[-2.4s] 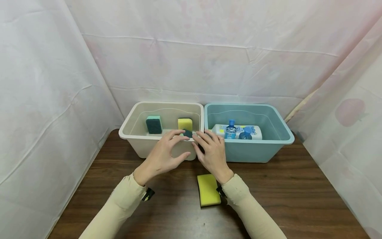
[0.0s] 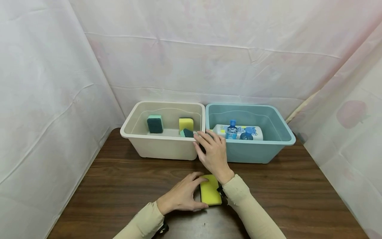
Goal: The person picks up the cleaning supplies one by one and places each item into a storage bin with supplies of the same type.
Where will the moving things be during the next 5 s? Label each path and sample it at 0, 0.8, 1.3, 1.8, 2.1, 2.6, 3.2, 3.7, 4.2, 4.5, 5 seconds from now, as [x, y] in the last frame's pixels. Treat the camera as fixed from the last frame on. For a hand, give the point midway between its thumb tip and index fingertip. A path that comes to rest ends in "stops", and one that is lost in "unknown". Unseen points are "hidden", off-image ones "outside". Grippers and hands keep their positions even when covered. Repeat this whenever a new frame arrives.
yellow sponge with dark scouring pad: [211, 190] [211, 190] [207, 188] [204, 183] [203, 184] [201, 183] [196, 176] [190, 172] [187, 169] [187, 167] [185, 165]
left hand: [208, 195] [208, 195] [205, 191] [201, 187] [200, 188] [199, 186] [193, 180] [186, 176] [182, 173] [182, 171] [180, 169]

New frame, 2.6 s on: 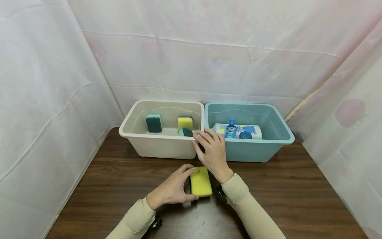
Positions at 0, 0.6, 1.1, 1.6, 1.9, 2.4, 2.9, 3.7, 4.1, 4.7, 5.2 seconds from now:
yellow sponge with dark scouring pad: [201, 182] [195, 175] [189, 171] [186, 168] [186, 167] [184, 164] [182, 162] [181, 155] [180, 147] [177, 137] [178, 133]
left hand: [198, 185] [192, 179] [185, 175] [181, 172] [181, 171] [179, 168] [178, 166] [175, 158] [175, 151] [172, 141] [173, 136]

